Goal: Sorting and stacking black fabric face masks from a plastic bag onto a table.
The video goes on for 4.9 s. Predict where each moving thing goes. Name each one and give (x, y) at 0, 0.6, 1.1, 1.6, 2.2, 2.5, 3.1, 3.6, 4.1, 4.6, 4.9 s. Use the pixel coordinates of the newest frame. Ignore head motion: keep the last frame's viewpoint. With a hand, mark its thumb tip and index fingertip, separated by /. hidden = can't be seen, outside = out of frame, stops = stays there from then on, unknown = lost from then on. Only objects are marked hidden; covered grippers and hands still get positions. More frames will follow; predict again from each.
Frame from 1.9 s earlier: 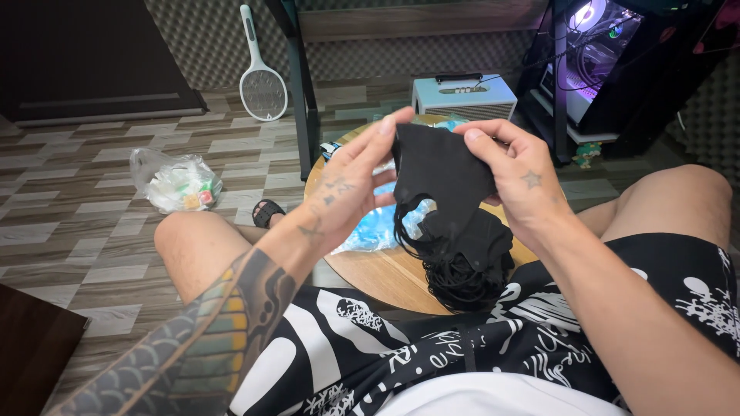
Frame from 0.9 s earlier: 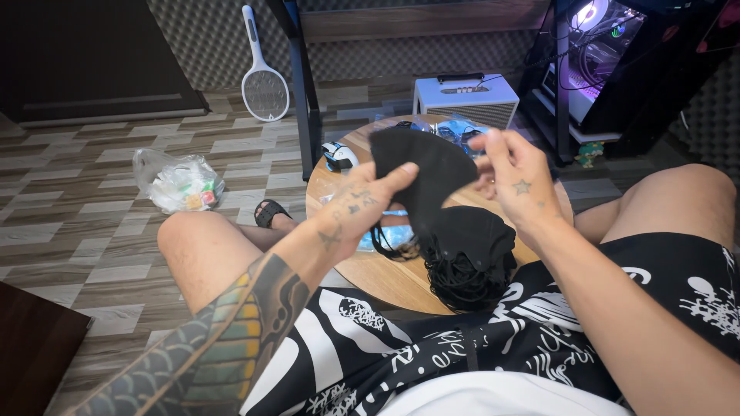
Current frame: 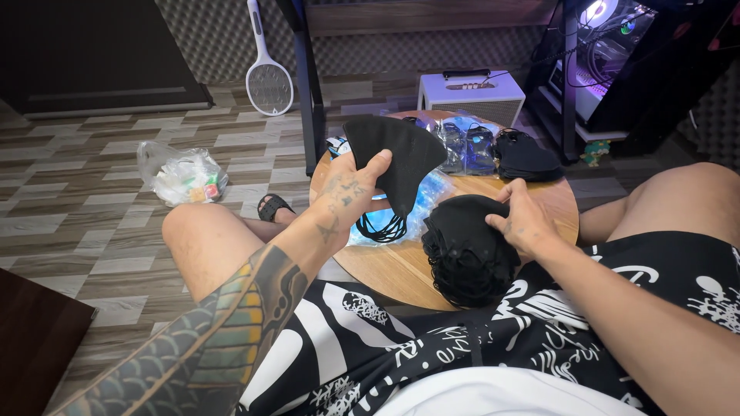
stack of black face masks: (399, 155) (372, 152) (417, 162) (438, 154) (450, 158) (454, 157) (426, 152) (413, 155) (410, 161) (400, 162) (388, 155)
black face mask: (466, 225) (432, 162) (432, 159) hidden hidden hidden hidden hidden hidden hidden hidden
black face mask: hidden hidden hidden hidden hidden hidden (470, 232) (470, 232) (475, 220) (517, 135) (441, 154)
left hand: (392, 149)/(395, 153) (402, 153)/(406, 167) (439, 156)/(441, 171) (419, 127)/(444, 151) (394, 101)/(421, 100) (422, 102)/(455, 134) (418, 144)/(422, 146) (405, 148)/(411, 147) (404, 153)/(406, 151) (387, 157)/(398, 157) (418, 155)/(426, 158)
right hand: (489, 222)/(503, 203) (461, 134)/(458, 124) (457, 132)/(456, 127) (464, 111)/(446, 115) (475, 121)/(459, 122) (479, 115)/(464, 119) (489, 184)/(489, 179) (484, 235)/(499, 208) (502, 207)/(507, 202) (563, 121)/(558, 127) (478, 130)/(478, 132)

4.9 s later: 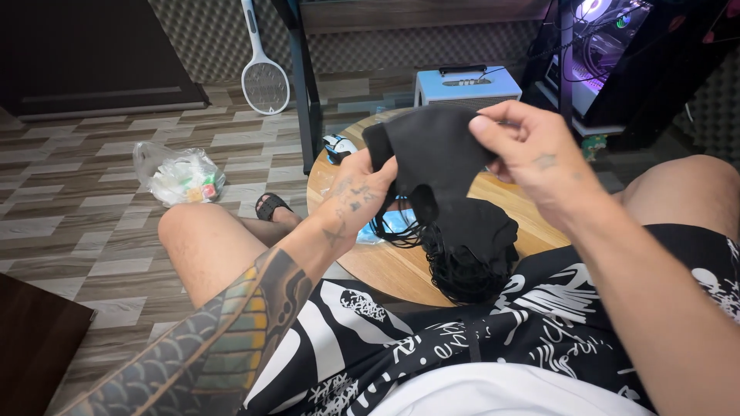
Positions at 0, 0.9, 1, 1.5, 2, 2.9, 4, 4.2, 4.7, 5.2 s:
stack of black face masks: (384, 150) (427, 154) (432, 152) (454, 151) (456, 147) (413, 162) (391, 170) (389, 170) (412, 169) (425, 170)
black face mask: hidden hidden hidden hidden hidden (465, 228) (477, 182) (482, 127) (426, 163) hidden
left hand: (414, 150)/(423, 153) (413, 122)/(430, 144) (417, 119)/(433, 141) (393, 87)/(431, 79) (390, 84)/(428, 83) (413, 154)/(414, 164) (392, 161)/(388, 170) (383, 165)/(391, 175) (428, 172)/(432, 183) (429, 124)/(432, 163)
right hand: (474, 124)/(474, 126) (458, 126)/(460, 117) (465, 117)/(458, 117) (489, 121)/(473, 118) (492, 110)/(478, 111) (481, 227)/(490, 203) (511, 156)/(511, 151) (523, 110)/(523, 110) (451, 146)/(456, 134) (455, 145)/(459, 130)

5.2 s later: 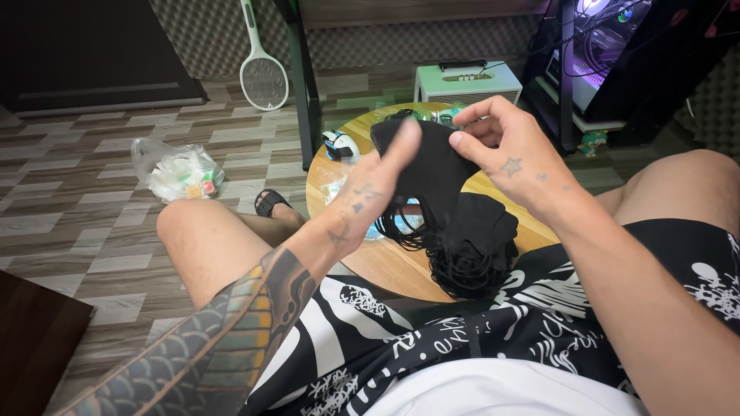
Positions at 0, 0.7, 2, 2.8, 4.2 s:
stack of black face masks: (425, 164) (451, 157) (420, 152) (411, 152) (419, 155)
black face mask: hidden hidden (470, 223) (470, 215) (423, 151)
left hand: (430, 117)/(433, 157) (406, 92)/(416, 83) (420, 147)/(422, 159) (412, 148)/(410, 159) (374, 94)/(405, 133)
right hand: (455, 138)/(459, 123) (468, 126)/(456, 128) (479, 202)/(489, 191) (496, 199)/(504, 194) (459, 130)/(461, 127)

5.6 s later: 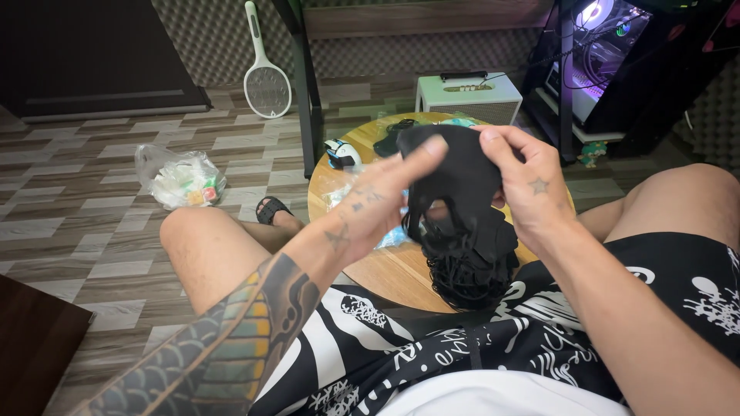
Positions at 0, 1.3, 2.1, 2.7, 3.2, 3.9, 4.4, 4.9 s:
stack of black face masks: (456, 171) (407, 172) (413, 174) (432, 169) (451, 169) (463, 165) (431, 161) (399, 160)
black face mask: (486, 237) (471, 229) (433, 169) (436, 166) hidden hidden hidden hidden
left hand: (450, 144)/(451, 153) (405, 177)/(404, 189) (430, 175)/(432, 183) (373, 106)/(447, 149) (445, 136)/(449, 146) (465, 111)/(458, 119) (429, 163)/(427, 172) (390, 165)/(391, 173)
right hand: (483, 135)/(474, 131) (494, 225)/(510, 210) (471, 140)/(475, 139) (477, 139)/(477, 139) (477, 134)/(468, 135) (486, 133)/(478, 138) (496, 141)/(482, 140) (487, 241)/(496, 217)

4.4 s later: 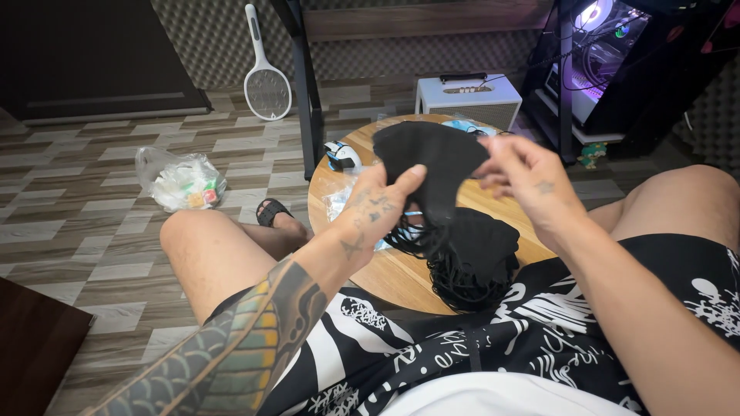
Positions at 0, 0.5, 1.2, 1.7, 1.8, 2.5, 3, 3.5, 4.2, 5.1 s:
stack of black face masks: (430, 162) (398, 161) (391, 166) (413, 174) (418, 172) (448, 160) (543, 175) (541, 185) (480, 167) (552, 137)
black face mask: (479, 239) (479, 239) (482, 150) (431, 164) (431, 162) hidden hidden hidden hidden hidden
clear plastic bag with blue print: hidden hidden hidden hidden hidden hidden (388, 197) (390, 199) (405, 161) (425, 122)
left hand: (428, 163)/(426, 173) (389, 165)/(390, 173) (388, 172)/(389, 183) (432, 169)/(434, 182) (435, 166)/(438, 179) (421, 136)/(429, 149) (359, 220)/(345, 219) (369, 229)/(353, 226) (386, 156)/(392, 137) (396, 127)/(406, 89)
right hand: (494, 142)/(480, 141) (486, 241)/(496, 218) (517, 131)/(516, 122) (444, 138)/(455, 130) (446, 135)/(454, 128) (478, 126)/(448, 140) (545, 158)/(554, 178) (541, 169)/(549, 187) (483, 144)/(459, 162) (549, 130)/(561, 132)

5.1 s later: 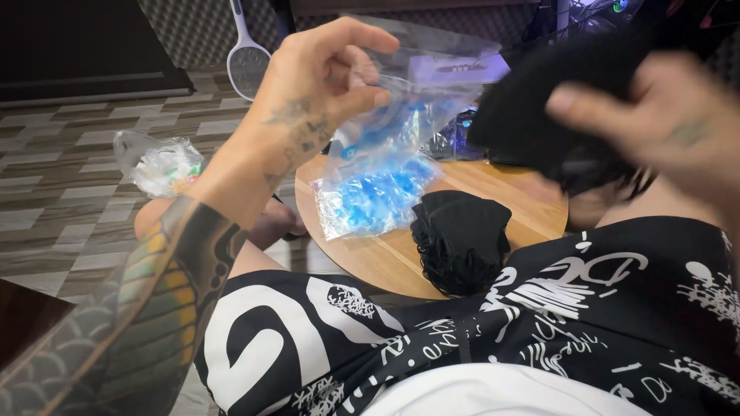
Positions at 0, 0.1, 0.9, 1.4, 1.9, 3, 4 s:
stack of black face masks: (555, 110) (550, 102) (518, 54) (518, 68) (497, 119) (456, 120) (505, 97)
clear plastic bag with blue print: (416, 92) (415, 104) (419, 137) (431, 162) (398, 172) (453, 99) (499, 78)
left hand: (385, 98)/(395, 54) (399, 106)/(412, 57) (426, 110)/(437, 17) (454, 114)/(480, 15) (440, 117)/(466, 40) (432, 99)/(427, 102) (429, 55)/(443, 69)

